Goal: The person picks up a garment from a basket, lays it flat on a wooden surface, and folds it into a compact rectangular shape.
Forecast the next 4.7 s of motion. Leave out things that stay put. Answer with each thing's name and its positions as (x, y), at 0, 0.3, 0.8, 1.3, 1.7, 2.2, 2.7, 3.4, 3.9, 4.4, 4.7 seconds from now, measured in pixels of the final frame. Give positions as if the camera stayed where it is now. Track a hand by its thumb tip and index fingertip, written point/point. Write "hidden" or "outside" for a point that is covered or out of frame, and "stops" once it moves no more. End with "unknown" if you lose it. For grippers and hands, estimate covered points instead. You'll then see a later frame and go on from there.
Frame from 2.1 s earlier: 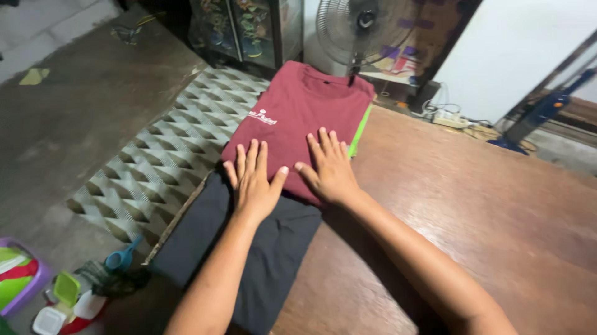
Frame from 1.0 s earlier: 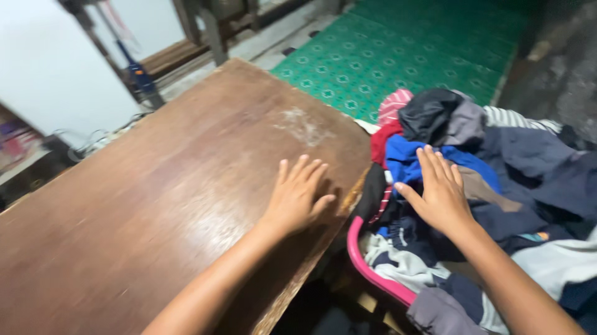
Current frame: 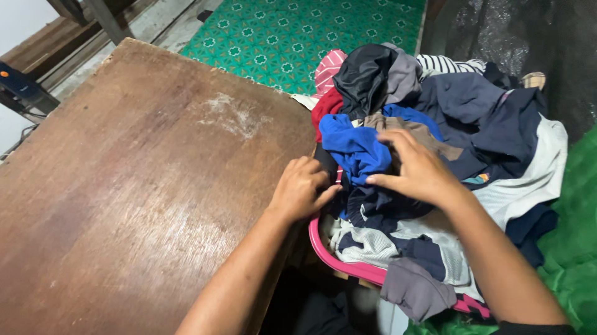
navy jacket with white mesh lining and purple patterned panels: (490, 177) (483, 183) (486, 184) (441, 195) (434, 201) (257, 164) (141, 280) outside outside outside (57, 312)
left hand: (339, 190)/(325, 186) (354, 213)/(341, 206) (342, 210)/(341, 195) (354, 228)/(333, 200) (370, 246)/(353, 202) (179, 172)/(180, 146) outside outside outside outside/(83, 322) outside/(74, 325)
right hand: (372, 181)/(382, 140) (381, 211)/(389, 187) (371, 199)/(375, 183) (463, 151)/(472, 133) (353, 214)/(349, 203) (349, 214)/(373, 139) (252, 332)/(201, 269) (166, 260)/(134, 213) (230, 245)/(233, 232) (136, 252)/(106, 220) (188, 189)/(179, 150)

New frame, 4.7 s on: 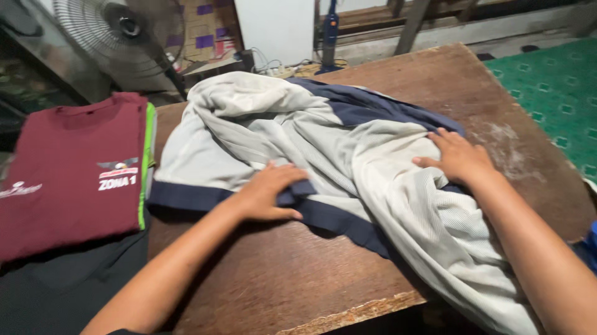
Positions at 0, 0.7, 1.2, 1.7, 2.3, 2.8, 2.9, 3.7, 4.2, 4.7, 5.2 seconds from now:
navy jacket with white mesh lining and purple patterned panels: (326, 163) (338, 161) (318, 165) (316, 173) (324, 163) (306, 161) (310, 162) (313, 169) (313, 168) (313, 147) (307, 145)
left hand: (297, 220)/(304, 176) (334, 260)/(345, 236) (254, 212)/(251, 206) (266, 250)/(287, 240) (375, 224)/(357, 188) (386, 241)/(389, 235) (387, 255)/(393, 251) (368, 287)/(363, 286) (369, 293)/(366, 285) (306, 150)/(312, 129) (301, 141)/(302, 118)
right hand: (414, 163)/(430, 133) (440, 261)/(451, 252) (408, 232)/(398, 205) (469, 210)/(462, 209) (422, 216)/(429, 208) (393, 209)/(386, 199) (392, 206)/(385, 195) (372, 174)/(369, 157) (360, 144)/(361, 120) (338, 163)/(340, 136) (337, 160)/(336, 149)

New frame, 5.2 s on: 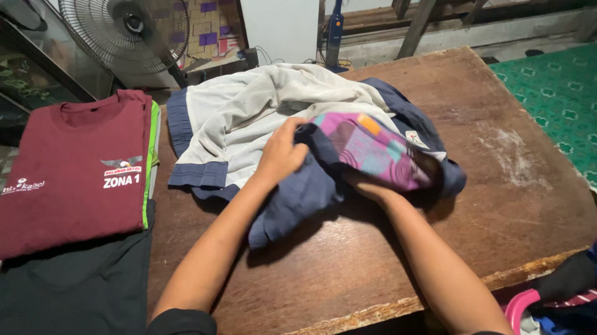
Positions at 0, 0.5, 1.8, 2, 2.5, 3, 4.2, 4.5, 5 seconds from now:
navy jacket with white mesh lining and purple patterned panels: (308, 149) (326, 176) (297, 163) (302, 160) (312, 180) (312, 186) (301, 180) (299, 179) (297, 177)
left hand: (302, 146)/(303, 122) (424, 305)/(432, 286) (232, 135)/(219, 142) (246, 138)/(225, 144) (308, 200)/(311, 166) (234, 142)/(225, 139) (270, 159)/(261, 140) (225, 134)/(231, 130) (205, 126)/(201, 117)
right hand: (338, 164)/(337, 153) (324, 154)/(325, 141) (468, 176)/(461, 162) (516, 194)/(506, 190) (372, 147)/(376, 114) (383, 136)/(383, 134) (293, 116)/(289, 121) (289, 101)/(272, 91) (280, 139)/(279, 127)

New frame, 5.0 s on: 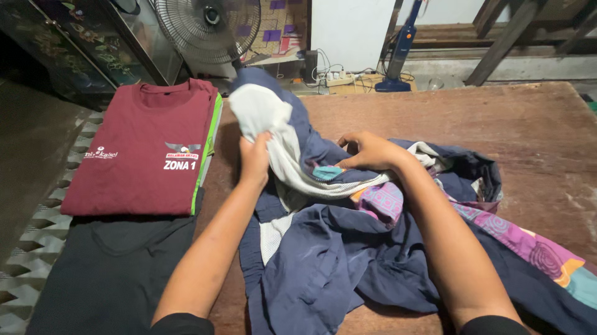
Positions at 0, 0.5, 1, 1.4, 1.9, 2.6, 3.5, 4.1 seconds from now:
navy jacket with white mesh lining and purple patterned panels: (350, 205) (350, 205) (357, 204) (358, 206) (352, 210) (359, 213) (355, 209) (360, 206)
left hand: (267, 134)/(263, 123) (272, 143)/(280, 140) (300, 160)/(292, 139) (293, 150)/(297, 131) (311, 216)/(300, 201) (325, 179)/(310, 188) (337, 176)/(329, 169) (350, 147)/(344, 144)
right hand: (340, 162)/(341, 148) (356, 120)/(351, 125) (343, 156)/(339, 113) (348, 160)/(355, 125) (351, 158)/(356, 143) (367, 129)/(368, 133) (394, 121)/(391, 125) (366, 144)/(369, 139)

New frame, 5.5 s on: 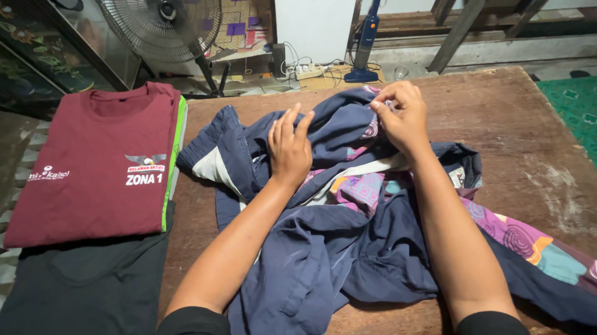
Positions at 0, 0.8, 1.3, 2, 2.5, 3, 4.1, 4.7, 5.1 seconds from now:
left hand: (305, 135)/(310, 112) (327, 149)/(320, 149) (322, 154)/(329, 142) (319, 152)/(329, 123) (326, 155)/(333, 135) (328, 145)/(319, 122) (316, 139)/(299, 124) (309, 131)/(303, 139) (324, 145)/(315, 147)
right hand: (375, 101)/(381, 100) (338, 141)/(340, 136) (334, 154)/(343, 133) (332, 153)/(341, 145) (333, 154)/(339, 147) (338, 143)/(340, 139) (330, 143)/(329, 138) (339, 136)/(336, 128) (332, 146)/(332, 138)

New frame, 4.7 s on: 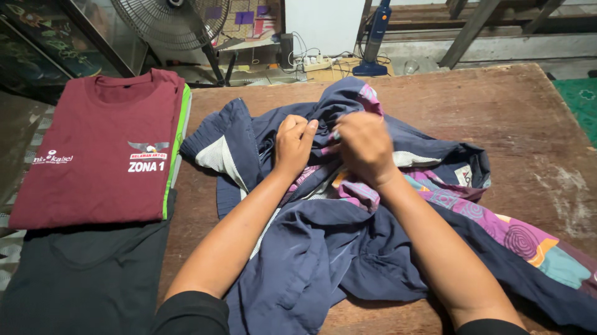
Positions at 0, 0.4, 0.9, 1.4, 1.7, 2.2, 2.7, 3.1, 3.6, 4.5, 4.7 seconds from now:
left hand: (315, 123)/(308, 131) (331, 139)/(321, 141) (323, 147)/(318, 135) (329, 162)/(329, 154) (339, 162)/(329, 137) (331, 148)/(314, 118) (327, 149)/(310, 118) (326, 151)/(316, 120) (325, 151)/(313, 120) stops
right hand: (346, 130)/(343, 121) (338, 140)/(339, 131) (336, 141)/(336, 133) (337, 146)/(337, 138) (338, 149)/(338, 136) (512, 81)/(519, 76) (392, 219)/(399, 203) (540, 151)/(548, 161) (521, 199)/(549, 203) (516, 195)/(519, 162) (516, 210)/(514, 190)

